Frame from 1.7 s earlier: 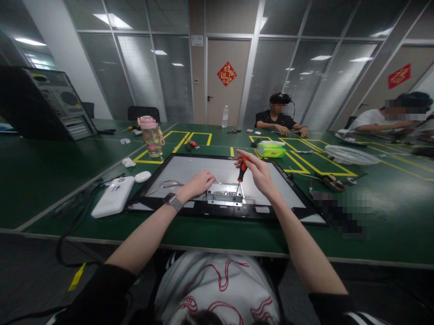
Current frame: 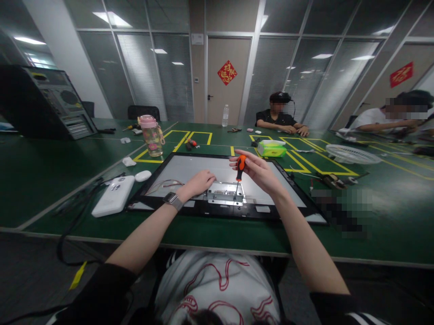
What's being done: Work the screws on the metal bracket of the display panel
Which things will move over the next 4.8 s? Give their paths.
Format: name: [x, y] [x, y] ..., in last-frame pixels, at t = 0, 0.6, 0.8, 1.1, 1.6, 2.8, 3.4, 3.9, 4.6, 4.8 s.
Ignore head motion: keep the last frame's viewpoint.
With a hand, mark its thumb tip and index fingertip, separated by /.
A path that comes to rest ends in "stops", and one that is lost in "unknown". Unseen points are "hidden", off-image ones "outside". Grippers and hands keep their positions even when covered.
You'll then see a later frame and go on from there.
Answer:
right hand: [246, 158]/[235, 151] [247, 157]/[237, 150] [241, 161]/[237, 156] [244, 158]/[239, 157] [243, 160]/[240, 158] [242, 161]/[238, 157] [241, 162]/[234, 155] [236, 166]/[235, 158] [243, 159]/[237, 154] [243, 159]/[236, 152]

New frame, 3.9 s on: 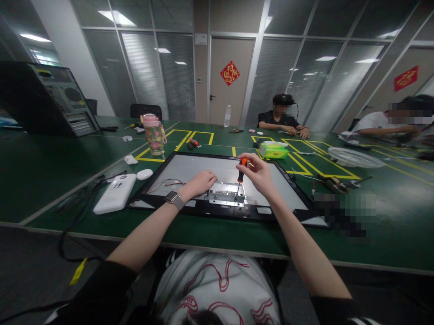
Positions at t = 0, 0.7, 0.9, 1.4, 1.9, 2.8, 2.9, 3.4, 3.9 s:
right hand: [238, 166]/[238, 159] [246, 160]/[240, 155] [246, 160]/[239, 153] [245, 160]/[239, 153] [251, 155]/[243, 155] [246, 159]/[239, 153] stops

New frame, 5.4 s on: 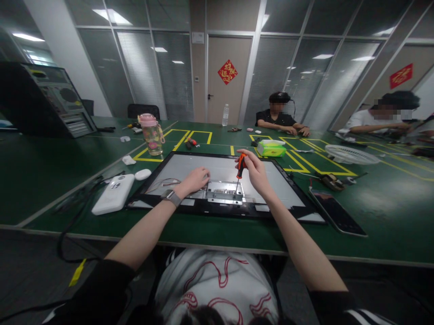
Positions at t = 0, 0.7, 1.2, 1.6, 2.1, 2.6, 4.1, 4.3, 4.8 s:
left hand: [208, 177]/[209, 178] [207, 178]/[209, 179] [208, 177]/[208, 179] [208, 177]/[209, 179] [210, 176]/[212, 178] [217, 187]/[219, 180] [210, 180]/[217, 181] [212, 181]/[218, 180] [215, 189]/[219, 180]

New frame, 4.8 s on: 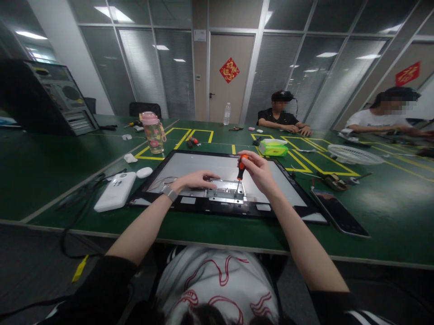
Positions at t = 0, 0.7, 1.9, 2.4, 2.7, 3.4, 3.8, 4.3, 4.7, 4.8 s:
left hand: [216, 188]/[220, 178] [216, 178]/[219, 180] [210, 176]/[215, 178] stops

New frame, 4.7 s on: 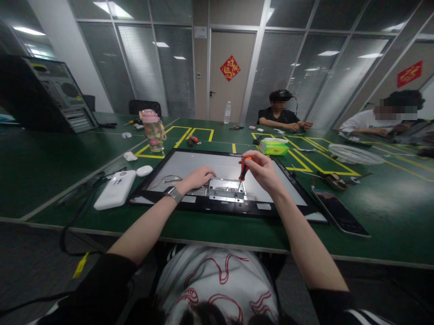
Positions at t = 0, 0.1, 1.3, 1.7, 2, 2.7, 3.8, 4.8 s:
right hand: [245, 160]/[244, 158] [245, 160]/[242, 156] [245, 158]/[241, 157] [248, 154]/[239, 150] [239, 161]/[241, 156] stops

